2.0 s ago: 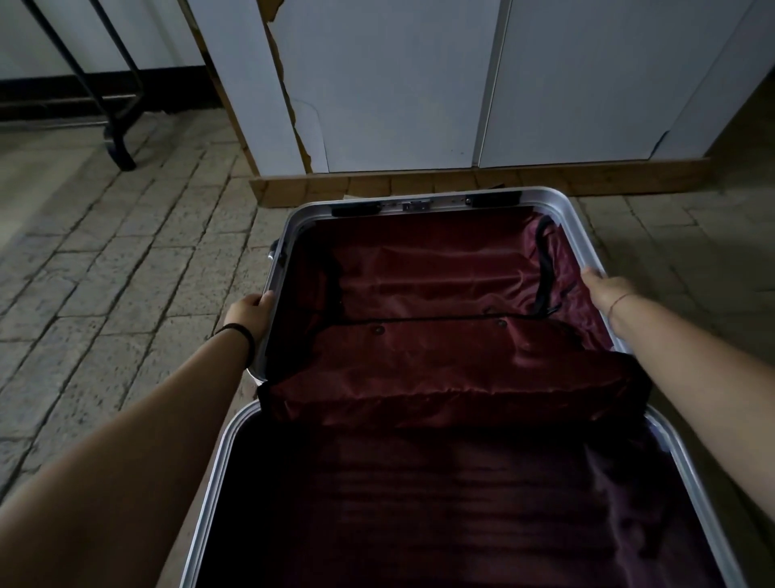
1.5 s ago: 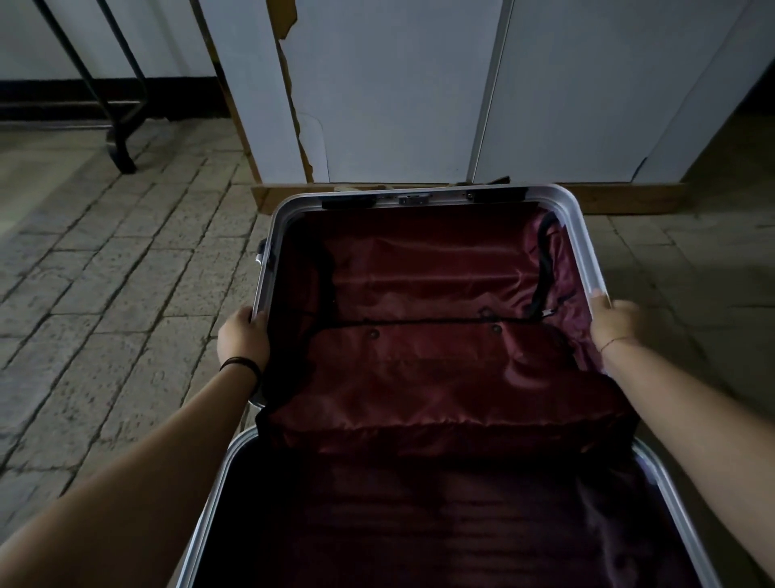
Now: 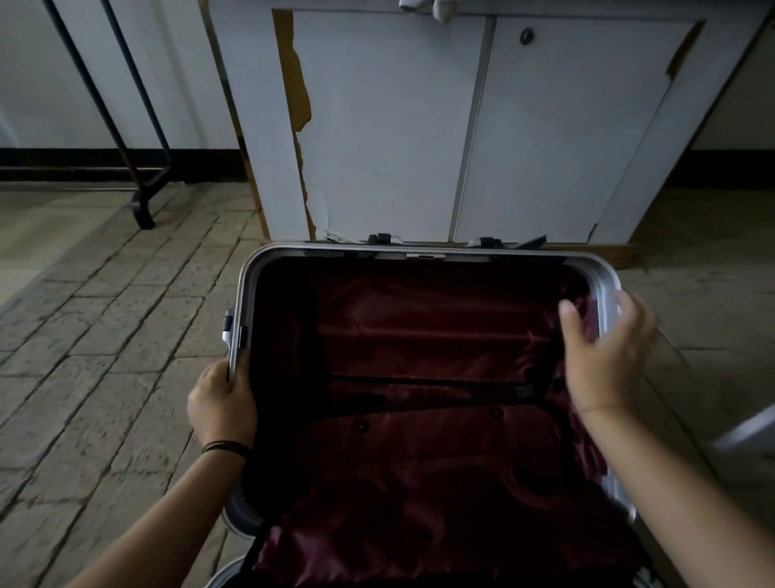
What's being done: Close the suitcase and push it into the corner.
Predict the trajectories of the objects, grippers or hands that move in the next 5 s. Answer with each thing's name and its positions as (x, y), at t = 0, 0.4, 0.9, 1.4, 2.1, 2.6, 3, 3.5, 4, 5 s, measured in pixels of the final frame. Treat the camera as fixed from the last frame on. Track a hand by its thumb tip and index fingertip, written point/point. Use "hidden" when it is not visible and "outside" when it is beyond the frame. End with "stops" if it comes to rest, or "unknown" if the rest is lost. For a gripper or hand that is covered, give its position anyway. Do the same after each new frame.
yellow smiley-face suitcase: (426, 443) (419, 438) (417, 427) (421, 349) (444, 357) (474, 450) (451, 573) outside outside outside
left hand: (238, 355)/(236, 390) (219, 377)/(219, 409) (202, 384)/(208, 409) (215, 291)/(212, 312) (320, 253)/(332, 247) (294, 492)/(340, 485) outside outside outside outside
right hand: (560, 303)/(599, 302) (436, 218)/(424, 244) (436, 230)/(432, 224) (449, 143)/(441, 138) (522, 252)/(463, 247) (598, 459)/(470, 445) outside outside outside outside

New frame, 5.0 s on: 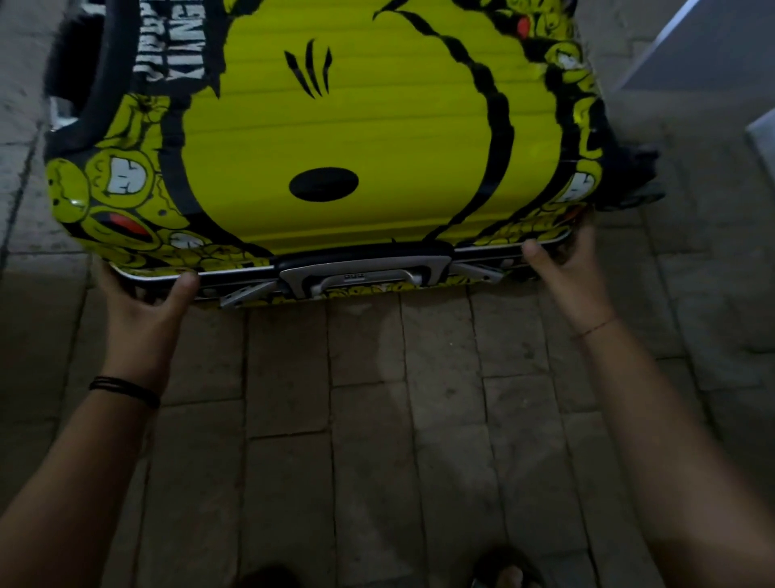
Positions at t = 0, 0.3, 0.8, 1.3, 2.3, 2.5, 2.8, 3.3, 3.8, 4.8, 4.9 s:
yellow smiley-face suitcase: (333, 136) (330, 136) (372, 148) (376, 150) (372, 129) (371, 126) (367, 124) (341, 88) outside hidden hidden
left hand: (189, 275)/(126, 245) (205, 272)/(135, 248) (248, 288)/(116, 261) (240, 281)/(128, 247) unknown
right hand: (524, 237)/(567, 198) (496, 262)/(555, 206) (484, 273)/(571, 209) (484, 263)/(559, 212) (629, 148)/(691, 139) (345, 182)/(400, 98) (191, 246)/(221, 107) (172, 155)/outside outside unknown

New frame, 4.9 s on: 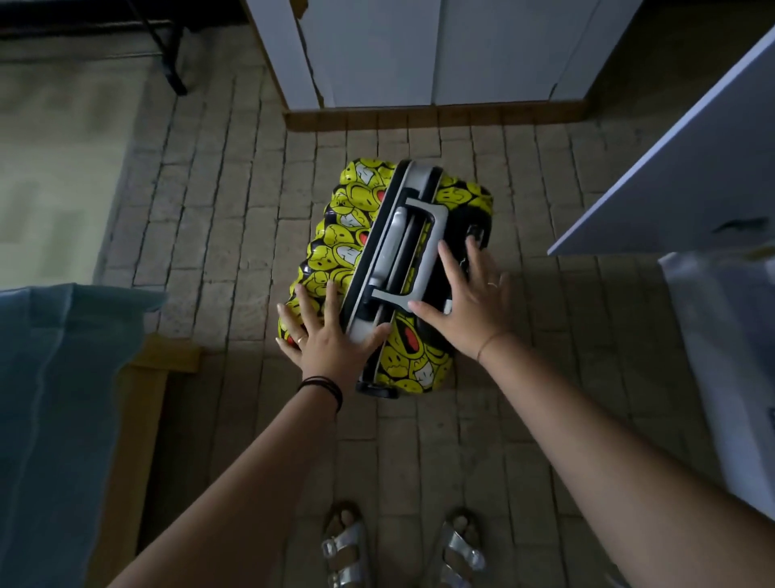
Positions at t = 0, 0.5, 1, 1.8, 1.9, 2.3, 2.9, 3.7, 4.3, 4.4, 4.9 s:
yellow smiley-face suitcase: (387, 275) (371, 268) (432, 331) (531, 565) outside outside outside outside outside outside hidden
left hand: (390, 324)/(330, 278) (346, 320)/(308, 259) (399, 395)/(371, 315) outside/(483, 477) outside/(492, 504) outside outside outside outside outside unknown
right hand: (409, 299)/(441, 238) (388, 301)/(398, 249) (439, 376)/(465, 332) outside/(557, 580) outside outside outside outside unknown

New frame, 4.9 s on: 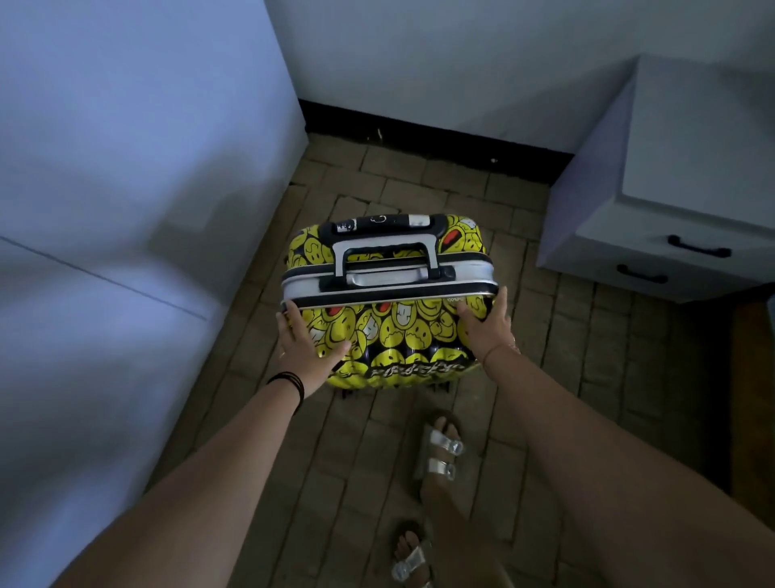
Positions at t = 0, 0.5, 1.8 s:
yellow smiley-face suitcase: (390, 301) (432, 177) (539, 58)
left hand: (349, 339)/(287, 298) (394, 201)/(347, 160) (495, 77)/(467, 36)
right hand: (460, 299)/(503, 285) (499, 179)/(539, 180) (600, 68)/(622, 98)

